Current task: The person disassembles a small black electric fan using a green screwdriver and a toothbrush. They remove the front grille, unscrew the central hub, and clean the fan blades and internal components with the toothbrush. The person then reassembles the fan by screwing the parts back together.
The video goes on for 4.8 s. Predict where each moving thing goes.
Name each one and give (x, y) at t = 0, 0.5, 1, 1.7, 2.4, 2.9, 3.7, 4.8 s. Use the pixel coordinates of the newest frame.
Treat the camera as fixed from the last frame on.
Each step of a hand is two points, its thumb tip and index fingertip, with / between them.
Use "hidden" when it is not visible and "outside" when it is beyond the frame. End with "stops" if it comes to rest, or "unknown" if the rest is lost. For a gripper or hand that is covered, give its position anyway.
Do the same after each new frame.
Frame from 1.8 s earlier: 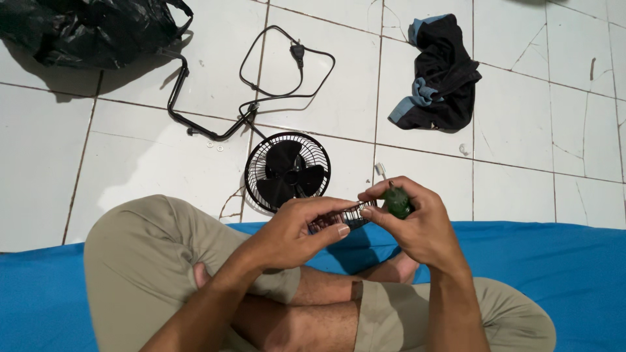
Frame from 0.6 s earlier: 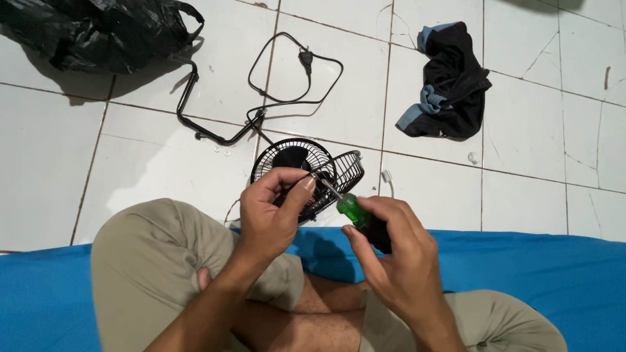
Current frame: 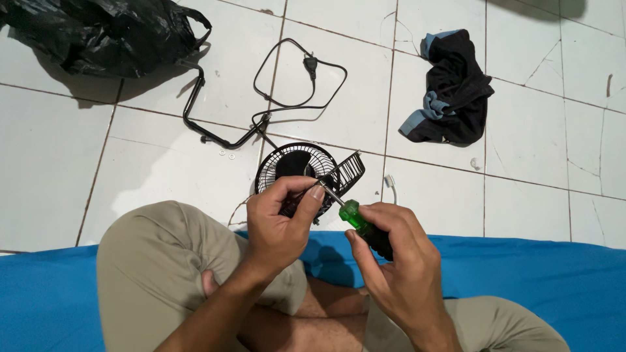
green-handled screwdriver: (357, 217) (358, 216) (358, 223) (368, 225) (361, 225) (363, 224) (366, 226) (365, 231)
left hand: (318, 190)/(317, 184) (322, 192)/(319, 185) (326, 196)/(322, 183) (328, 197)/(325, 188) (326, 195)/(322, 186) (329, 196)/(325, 185) stops
right hand: (348, 234)/(365, 208) (350, 234)/(366, 207) (371, 232)/(360, 213) (365, 247)/(379, 219) (374, 233)/(370, 210) (366, 238)/(380, 201) (357, 245)/(381, 221) (385, 235)/(370, 221)

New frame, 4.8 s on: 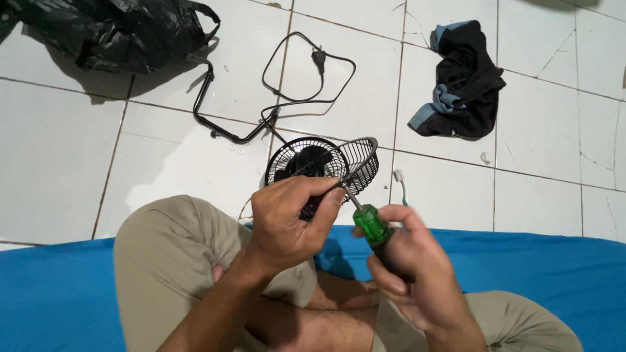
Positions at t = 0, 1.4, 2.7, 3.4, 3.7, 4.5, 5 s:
black wire fan grille: (338, 177) (342, 171) (357, 166) (356, 172) (354, 182) (349, 176) (347, 173)
green-handled screwdriver: (373, 225) (382, 219) (389, 224) (385, 227) (389, 233) (383, 219) (380, 215)
left hand: (339, 190)/(335, 181) (346, 191)/(342, 177) (362, 202)/(359, 183) (362, 203)/(360, 184) (360, 200)/(352, 170) (357, 194)/(356, 176) (355, 193)/(355, 177)
right hand: (393, 229)/(377, 215) (381, 239)/(390, 216) (385, 237)/(398, 209) (405, 230)/(378, 219) (420, 224)/(384, 225) (389, 230)/(384, 201) (365, 228)/(388, 196)

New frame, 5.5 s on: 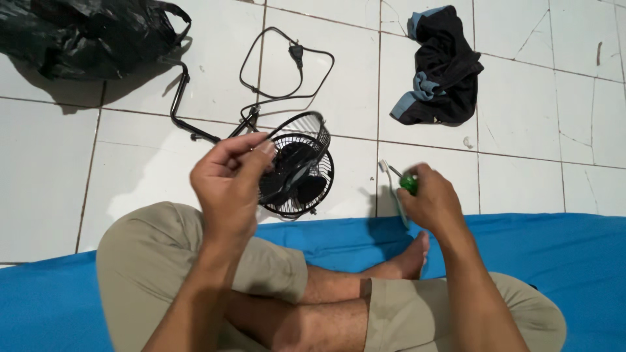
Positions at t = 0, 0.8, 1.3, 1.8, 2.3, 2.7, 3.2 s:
black wire fan grille: (291, 159) (309, 182) (308, 179) (302, 167) (278, 158) (276, 152) (310, 151)
green-handled screwdriver: (408, 183) (406, 185) (404, 188) (393, 192) (414, 180) (405, 193) (420, 173)
turquoise and white toothbrush: (395, 194) (383, 167) (379, 169) (370, 174) (397, 161) (386, 170) (415, 162)
left hand: (267, 148)/(263, 135) (306, 179)/(270, 157) (314, 187)/(275, 167) (324, 197)/(296, 185) (313, 194)/(306, 207) (313, 194)/(301, 212) (307, 173)/(282, 171)
right hand: (398, 189)/(408, 176) (402, 170)/(406, 161) (398, 167)/(399, 162) (398, 176)/(395, 166) (412, 168)/(410, 157) (405, 182)/(402, 169) (408, 181)/(419, 176)

